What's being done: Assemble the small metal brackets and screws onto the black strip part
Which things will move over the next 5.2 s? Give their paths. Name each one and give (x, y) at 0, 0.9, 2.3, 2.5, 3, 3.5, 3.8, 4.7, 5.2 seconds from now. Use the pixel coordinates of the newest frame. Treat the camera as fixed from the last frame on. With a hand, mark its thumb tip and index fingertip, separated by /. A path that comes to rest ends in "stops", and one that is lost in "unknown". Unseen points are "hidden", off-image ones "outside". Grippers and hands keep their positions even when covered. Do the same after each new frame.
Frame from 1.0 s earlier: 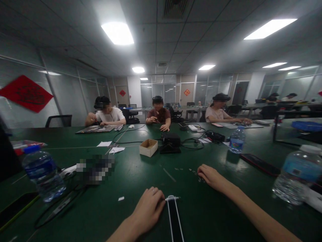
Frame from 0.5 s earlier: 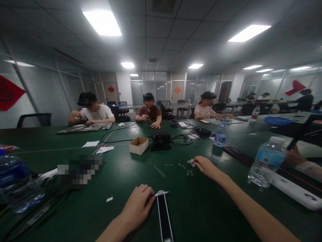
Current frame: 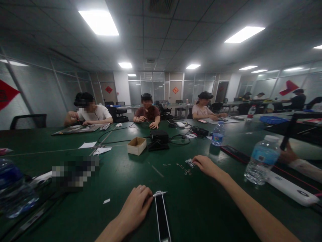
black strip part with white frame: (162, 218) (162, 216) (163, 219) (163, 219) (163, 219) (163, 219) (162, 218) (161, 213) (159, 207)
small metal nut: hidden (188, 172) (166, 193) (166, 193) (165, 194) (164, 194) (164, 195) hidden hidden
right hand: (194, 162)/(192, 163) (190, 172)/(190, 172) (167, 197)/(166, 193) (167, 197)/(166, 193) (166, 199)/(166, 193) (166, 200)/(164, 191) (166, 196)/(165, 194) (189, 171)/(185, 170) (188, 170)/(187, 172)

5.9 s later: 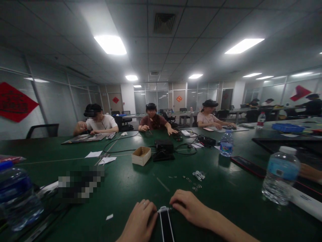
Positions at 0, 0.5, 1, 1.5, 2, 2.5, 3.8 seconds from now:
black strip part with white frame: (167, 226) (166, 226) (168, 236) (168, 235) (168, 232) (167, 230) (168, 234)
right hand: (174, 205)/(170, 208) (175, 212)/(172, 210) (172, 215)/(169, 209) (172, 213)/(171, 210) (187, 182)/(183, 181) (191, 181)/(191, 181) (191, 184)/(191, 185)

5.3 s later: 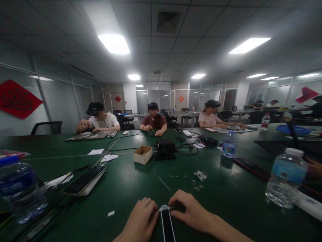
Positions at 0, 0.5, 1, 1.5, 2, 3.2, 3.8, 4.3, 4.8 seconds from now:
black strip part with white frame: (168, 226) (169, 235) (169, 235) (169, 235) (169, 236) (171, 237) (170, 233) (169, 228) (168, 232)
right hand: (173, 214)/(170, 209) (174, 211)/(172, 208) (174, 211)/(173, 208) (175, 211)/(173, 208) (173, 211)/(172, 209) (174, 211)/(172, 209) (176, 210)/(173, 209) (180, 197)/(176, 194) (204, 185)/(202, 184)

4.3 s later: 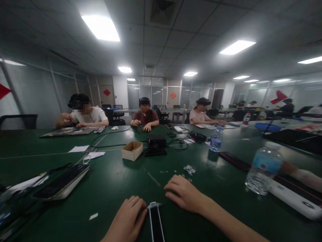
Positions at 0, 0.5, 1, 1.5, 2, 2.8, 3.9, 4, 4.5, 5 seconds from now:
black strip part with white frame: (156, 224) (155, 228) (156, 232) stops
small metal nut: hidden (188, 176) (176, 184) (162, 201) (162, 204) (160, 205) stops
right hand: (168, 193)/(165, 190) (192, 178)/(190, 178) (177, 187)/(176, 187) (164, 201)/(163, 201) (163, 207)/(164, 205) (162, 208)/(160, 204) (163, 207)/(160, 203) (162, 208)/(160, 202) (162, 207)/(160, 204) (161, 207)/(160, 205)

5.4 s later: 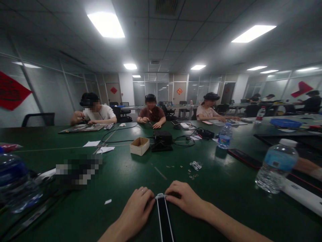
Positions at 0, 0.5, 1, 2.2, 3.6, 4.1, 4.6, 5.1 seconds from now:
black strip part with white frame: (164, 219) (163, 217) (165, 220) (164, 214) (162, 211) (162, 211) (164, 216) (164, 216)
small metal nut: hidden hidden hidden hidden hidden (194, 179) (161, 200) (162, 206)
left hand: (153, 198)/(155, 204) (153, 198)/(155, 203) (154, 198)/(155, 204) (152, 198)/(155, 201) (152, 198)/(155, 200) (152, 199)/(155, 200) (155, 201)/(159, 200) (158, 210)/(163, 213)
right hand: (166, 198)/(165, 197) (167, 199)/(163, 195) (167, 197)/(164, 198) (199, 174)/(197, 175) unknown

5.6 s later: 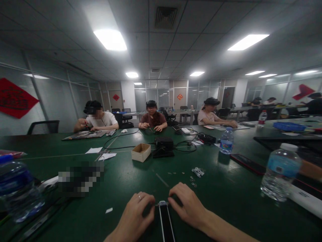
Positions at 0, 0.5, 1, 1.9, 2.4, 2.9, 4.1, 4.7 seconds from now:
black strip part with white frame: (166, 223) (166, 223) (165, 223) (166, 222) (165, 222) (165, 221) (167, 231) (168, 233)
small metal nut: hidden hidden hidden hidden hidden hidden (191, 176) (164, 209)
left hand: (151, 206)/(155, 207) (151, 208)/(154, 209) (153, 209)/(156, 210) (155, 208)/(159, 210) (155, 208)/(157, 209) (155, 208)/(158, 209) (154, 208)/(159, 205) (159, 210)/(161, 214)
right hand: (170, 199)/(170, 200) (173, 205)/(169, 205) (173, 205)/(170, 205) (172, 206)/(169, 206) (172, 205)/(169, 206) (172, 206)/(169, 206) (192, 177)/(190, 179) (168, 209)/(165, 209)

